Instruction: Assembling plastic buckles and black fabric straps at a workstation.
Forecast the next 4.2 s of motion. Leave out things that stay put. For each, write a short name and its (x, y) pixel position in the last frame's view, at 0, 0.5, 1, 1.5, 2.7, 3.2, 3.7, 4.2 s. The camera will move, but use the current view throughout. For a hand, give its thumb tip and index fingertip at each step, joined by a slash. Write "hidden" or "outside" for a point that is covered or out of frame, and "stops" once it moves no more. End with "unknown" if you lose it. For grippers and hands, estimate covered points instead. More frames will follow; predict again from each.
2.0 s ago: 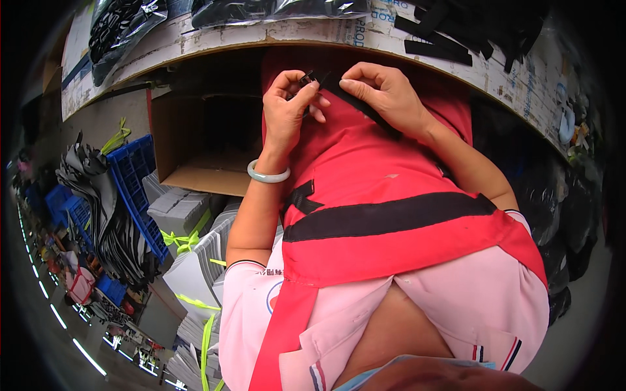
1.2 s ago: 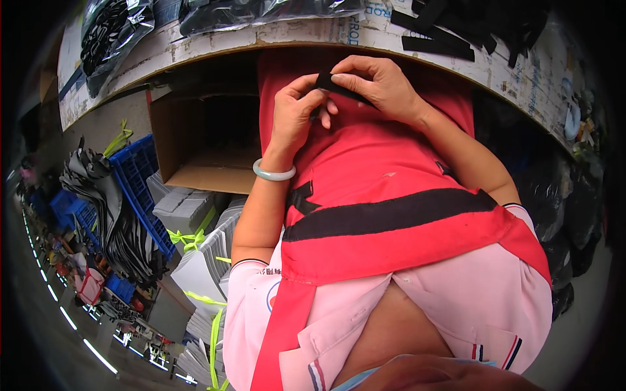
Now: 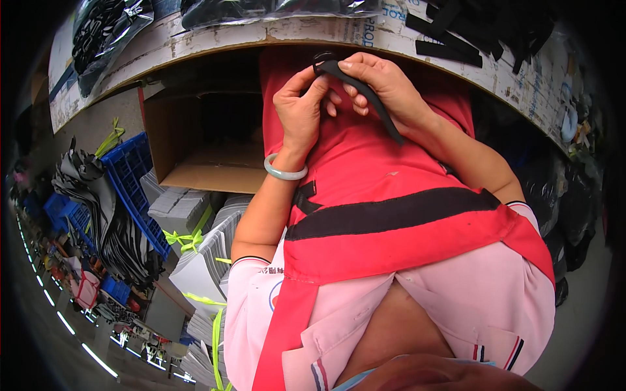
black fabric strap: (370, 95) (353, 96) (346, 107) (342, 85) (354, 91) (312, 130) hidden hidden
black fabric strap: (448, 53) (448, 53) (448, 53) (448, 53) (448, 53) (448, 53) (418, 66) (379, 128)
black plastic buckle: (325, 61) (321, 64) (308, 78) (328, 71) (359, 112) (311, 155) hidden hidden
black plastic buckle: hidden hidden (299, 115) hidden hidden hidden (275, 111) (332, 91)
left hand: (326, 76)/(328, 66) (322, 81)/(322, 68) (291, 81)/(308, 79) (326, 79)/(329, 69) (348, 119)/(351, 105) (298, 155)/(297, 146) (279, 115)/(272, 94) (337, 101)/(344, 86)
right hand: (347, 63)/(346, 75) (339, 53)/(326, 59) (317, 85)/(309, 77) (355, 83)/(348, 78) (362, 71)/(357, 75) (339, 98)/(341, 92) (421, 71)/(421, 57) (354, 96)/(354, 107)

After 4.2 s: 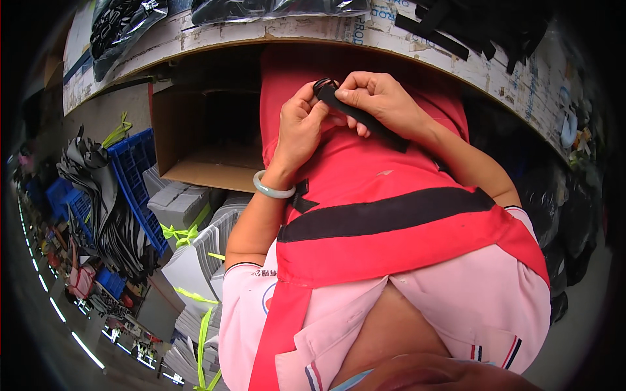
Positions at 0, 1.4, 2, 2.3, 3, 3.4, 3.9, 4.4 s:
black fabric strap: (364, 117) (339, 92) (343, 109) (348, 88) hidden hidden hidden hidden
black plastic buckle: (324, 87) (329, 76) (344, 100) (351, 113) hidden hidden hidden hidden
left hand: (328, 96)/(335, 83) (323, 85)/(325, 75) (335, 105)/(338, 93) (338, 118)/(345, 107) (228, 142)/(220, 126) outside outside outside
right hand: (342, 90)/(343, 102) (348, 95)/(361, 104) (349, 90)/(346, 95) (356, 67)/(353, 70) (337, 91)/(330, 81) (336, 116)/(330, 108) (342, 112)/(336, 106) (346, 62)/(339, 53)

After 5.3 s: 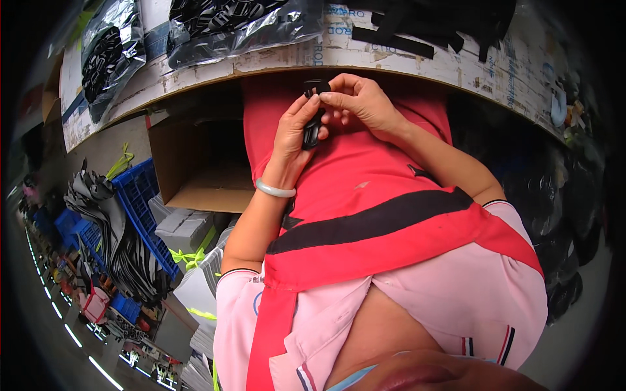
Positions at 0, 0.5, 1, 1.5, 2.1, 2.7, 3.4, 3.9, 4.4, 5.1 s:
black fabric strap: (393, 41) (372, 54) (355, 111) (359, 113) (351, 113) (346, 121) (321, 99) (324, 113) (326, 130) (322, 131)
black plastic buckle: (314, 88) (320, 99) (320, 90) (321, 85) (320, 88) (316, 92) (315, 88) (318, 92) (325, 117) (334, 154)
handful of black plastic buckles: (311, 133) (306, 137) (300, 114) (298, 108) (297, 117) (304, 129) (309, 125) (302, 123) (289, 135) (293, 150)
left hand: (314, 97)/(322, 96) (313, 102)/(320, 106) (320, 99)/(320, 99) (319, 98)/(313, 92) (309, 96)/(311, 95) (295, 93)/(308, 99) (310, 95)/(319, 96) (312, 99)/(314, 94) (316, 124)/(318, 112) (324, 162)/(329, 148)
right hand: (326, 96)/(325, 95) (383, 63)/(385, 46) (347, 92)/(344, 92) (340, 87)/(340, 95) (332, 84)/(324, 86) (327, 94)/(322, 91) (332, 103)/(329, 96) (329, 115)/(342, 122) (333, 109)/(333, 116) (332, 115)/(334, 118)

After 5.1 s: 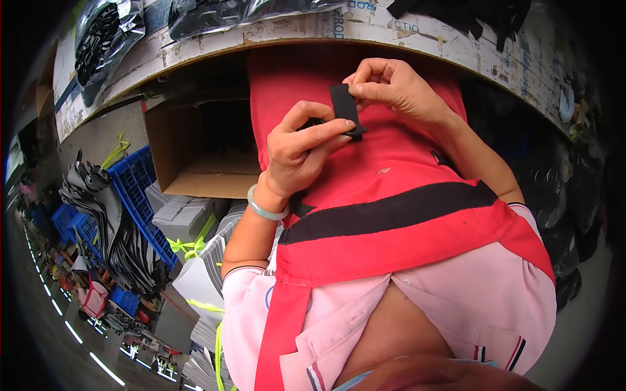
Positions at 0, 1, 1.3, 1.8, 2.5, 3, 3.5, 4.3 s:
black fabric strap: (343, 106) (221, 127) hidden hidden hidden hidden hidden hidden
black fabric strap: hidden hidden hidden (408, 5) (389, 31) (366, 96) (361, 83) (339, 71)
black plastic buckle: (355, 131) (231, 136) hidden hidden hidden hidden hidden hidden
black plastic buckle: hidden hidden (305, 97) (325, 98) (327, 71) (330, 62) (336, 67) (329, 60)
handful of black plastic buckles: (311, 125) (293, 123) (287, 123) (292, 111) (313, 110) (306, 93) (318, 97) (315, 94)
left hand: (344, 140)/(353, 124) (211, 147)/(208, 135) (297, 97)/(301, 85) (318, 100)/(321, 89) (322, 77)/(331, 76) (327, 78)/(331, 69) (335, 81)/(331, 66) (324, 68)/(330, 66)
right hand: (354, 89)/(355, 93) (314, 96)/(316, 96) (305, 104)/(308, 109) (336, 86)/(344, 109) (392, 41)/(384, 30) (347, 71)/(347, 84) (348, 52)/(339, 60) (350, 72)/(347, 66)

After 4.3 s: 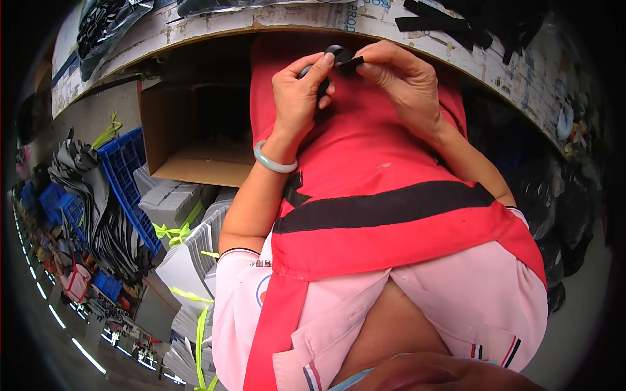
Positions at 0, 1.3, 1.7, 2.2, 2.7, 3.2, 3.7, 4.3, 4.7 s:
black fabric strap: (347, 65) (345, 82) (272, 119) hidden hidden hidden hidden hidden hidden
black fabric strap: (426, 23) (426, 23) (426, 23) (400, 41) (331, 101) (362, 108) (373, 104) (374, 101) (368, 108)
black plastic buckle: (336, 53) (345, 93) (271, 142) hidden hidden hidden hidden hidden hidden
black plastic buckle: hidden hidden hidden hidden (320, 102) (313, 65) (327, 65) (333, 70) (330, 75)
handful of black plastic buckles: (319, 86) (301, 109) (230, 149) (275, 109) (316, 116) (311, 93) (311, 87) (316, 96) (314, 100)
left hand: (331, 60)/(336, 59) (335, 99)/(340, 88) (258, 138)/(262, 128) (251, 78)/(276, 65) (320, 69)/(339, 77) (320, 64)/(319, 60) (333, 75)/(332, 66) (333, 86)/(333, 72) (325, 70)/(334, 73)
right hand: (358, 67)/(356, 60) (353, 68)/(351, 67) (337, 86)/(335, 78) (401, 46)/(399, 32) (338, 103)/(324, 89) (337, 70)/(335, 74) (343, 70)/(343, 84) (343, 60)/(335, 58) (340, 76)/(335, 71)

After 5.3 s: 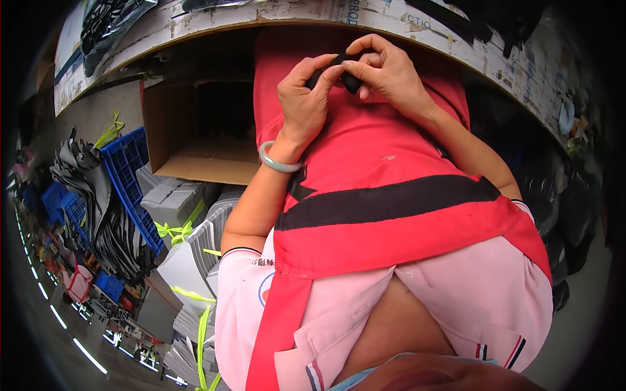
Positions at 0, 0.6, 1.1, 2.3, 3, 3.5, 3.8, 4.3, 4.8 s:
black fabric strap: hidden hidden hidden (441, 12) (431, 11) (435, 10) (384, 80) (365, 81) (346, 52)
black plastic buckle: (340, 61) (348, 83) (343, 93) hidden hidden hidden hidden hidden hidden
black plastic buckle: hidden hidden hidden (330, 83) (320, 70) (326, 59) (329, 52) (330, 47) (334, 45)
handful of black plastic buckles: (315, 78) (307, 97) (303, 103) (309, 118) (305, 77) (312, 79) (319, 83) stops
left hand: (338, 68)/(337, 60) (337, 89)/(342, 80) (329, 96)/(335, 88) (326, 76)/(336, 94) (334, 68)/(324, 71) (333, 65)/(337, 65) (331, 60)/(341, 59) (335, 64)/(333, 52) (330, 51)/(334, 52)
right hand: (348, 66)/(350, 59) (351, 63)/(346, 62) (347, 63)/(347, 54) (343, 82)/(333, 73) (427, 11)/(429, 5) (427, 4)/outside (356, 51)/(355, 56) (347, 44)/(340, 51) (355, 51)/(348, 43)

